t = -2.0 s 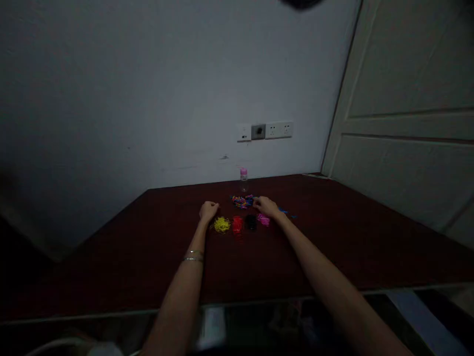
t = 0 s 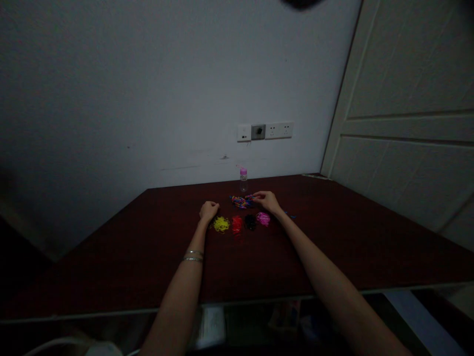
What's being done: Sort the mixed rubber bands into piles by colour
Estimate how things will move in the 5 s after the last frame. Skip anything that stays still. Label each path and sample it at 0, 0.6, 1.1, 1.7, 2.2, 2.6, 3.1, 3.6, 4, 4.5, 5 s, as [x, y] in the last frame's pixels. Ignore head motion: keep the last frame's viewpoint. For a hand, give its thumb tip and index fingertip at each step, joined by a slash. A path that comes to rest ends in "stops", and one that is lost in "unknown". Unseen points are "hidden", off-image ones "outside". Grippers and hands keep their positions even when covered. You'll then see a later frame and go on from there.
red rubber band: [252, 199] [255, 189] [240, 209] [237, 215] hidden hidden hidden hidden hidden hidden hidden
blue rubber band: hidden hidden hidden hidden hidden hidden hidden [232, 198] [250, 199] [255, 200] [276, 206]
left hand: [218, 205]/[219, 208] [219, 205]/[220, 208] [220, 205]/[220, 208] [220, 205]/[220, 208] [223, 206]/[224, 208] [233, 208]/[232, 209] [232, 205]/[233, 208] [231, 199]/[232, 199] [249, 198]/[251, 201] [253, 201]/[254, 203] [235, 202]/[236, 201]
right hand: [253, 200]/[252, 196] [255, 190]/[254, 187] [242, 210]/[240, 206] [240, 219]/[237, 216] [274, 191]/[273, 190] [287, 192]/[286, 190] [287, 192]/[286, 190] [282, 190]/[280, 188] [260, 198]/[258, 197] [259, 201]/[258, 202] [276, 206]/[278, 206]

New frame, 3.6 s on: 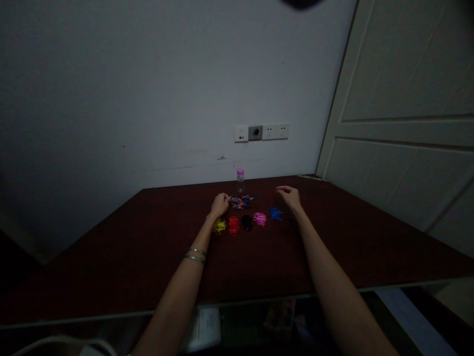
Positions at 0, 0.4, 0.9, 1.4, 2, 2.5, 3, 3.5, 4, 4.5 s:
blue rubber band: [229, 199] [246, 200] [252, 201] [272, 206] [273, 206] hidden hidden hidden hidden hidden
blue rubber band: hidden hidden hidden hidden hidden hidden hidden [241, 204] [272, 212] hidden
left hand: [227, 199]/[229, 200] [246, 199]/[247, 201] [249, 202]/[251, 203] [232, 202]/[233, 202] [237, 209]/[234, 209] [236, 208]/[236, 207] [233, 206]/[233, 207] [238, 201]/[240, 202] [270, 213]/[272, 214] [259, 205]/[261, 206]
right hand: [278, 190]/[276, 189] [256, 198]/[255, 197] [255, 202]/[254, 202] [272, 206]/[274, 206] [274, 205]/[274, 204] [274, 204]/[273, 203] [275, 203]/[273, 203] [277, 200]/[276, 200] [281, 195]/[278, 194] [280, 195]/[278, 194]

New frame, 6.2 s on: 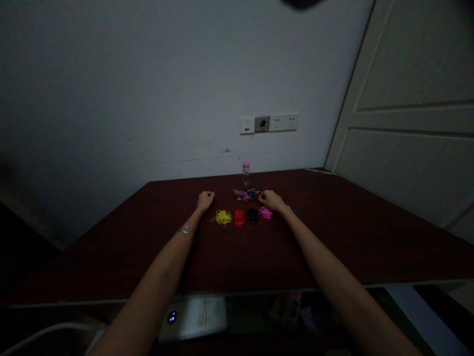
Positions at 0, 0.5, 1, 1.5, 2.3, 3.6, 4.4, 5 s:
pink rubber band: [257, 198] [256, 193] [258, 214] [258, 213] hidden hidden hidden hidden
yellow rubber band: hidden hidden hidden hidden [236, 195] [237, 193] [221, 211] hidden
left hand: [214, 193]/[215, 197] [214, 193]/[215, 198] [214, 193]/[215, 198] [219, 197]/[219, 198] [238, 200]/[237, 201] [235, 194]/[236, 195] [222, 211]/[219, 212] [217, 198]/[216, 205]
right hand: [261, 200]/[260, 202] [258, 190]/[257, 192] [260, 215]/[259, 217] [259, 212]/[258, 213] [262, 209]/[261, 211] [262, 208]/[261, 210] [262, 208]/[261, 210] [251, 202]/[251, 202]

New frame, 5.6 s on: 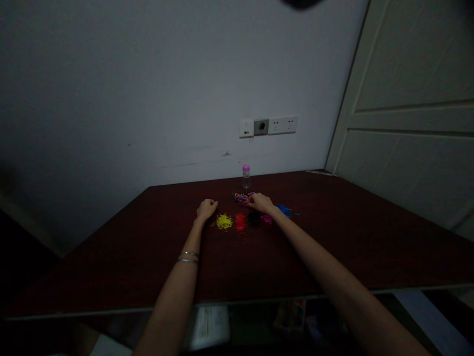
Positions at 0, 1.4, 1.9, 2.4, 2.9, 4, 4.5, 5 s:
pink rubber band: hidden [247, 205] [248, 201] [260, 188] [263, 192] hidden hidden hidden
left hand: [217, 202]/[217, 208] [217, 203]/[217, 208] [217, 203]/[217, 208] [217, 203]/[217, 209] [217, 203]/[217, 209] [231, 205]/[231, 205] [239, 206]/[239, 207] [237, 201]/[239, 203]
right hand: [249, 204]/[250, 204] [250, 212]/[247, 210] [253, 207]/[247, 207] [258, 187]/[260, 183] [261, 188]/[263, 185] [274, 192]/[277, 192] [277, 192]/[279, 191] [279, 191]/[281, 190]

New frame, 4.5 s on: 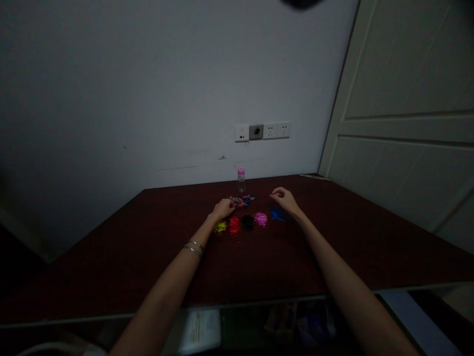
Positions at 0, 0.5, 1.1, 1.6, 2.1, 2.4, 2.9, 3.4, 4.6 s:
red rubber band: hidden [234, 203] [234, 195] [242, 213] [243, 209] hidden hidden hidden hidden
left hand: [234, 209]/[235, 210] [233, 205]/[234, 206] [234, 193]/[235, 194] [241, 214]/[242, 217] [244, 210]/[244, 209] [225, 197]/[224, 201] [217, 198]/[218, 204] stops
right hand: [271, 195]/[273, 195] [273, 195]/[275, 194] [273, 195]/[273, 194] [273, 196]/[274, 194] [272, 197]/[272, 195] [271, 199]/[271, 197] [265, 204]/[263, 205] [253, 205]/[250, 205] [250, 206]/[247, 205]

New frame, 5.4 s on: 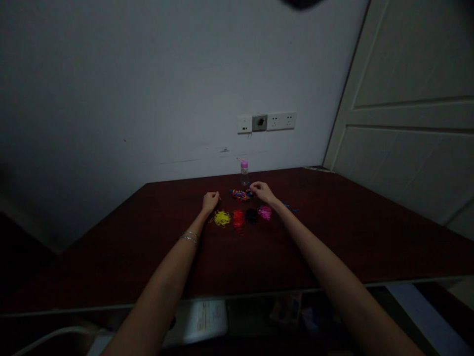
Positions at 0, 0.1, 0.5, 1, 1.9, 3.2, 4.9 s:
blue rubber band: [250, 189] [250, 189] [253, 189] [279, 194] [281, 200] hidden hidden
left hand: [218, 193]/[220, 200] [218, 193]/[220, 200] [218, 193]/[220, 200] [218, 193]/[220, 200] [225, 196]/[225, 196] [232, 196]/[232, 198] unknown
right hand: [250, 188]/[249, 190] [250, 187]/[251, 189] [253, 187]/[253, 189] [279, 192]/[278, 193] [283, 198]/[281, 198] stops

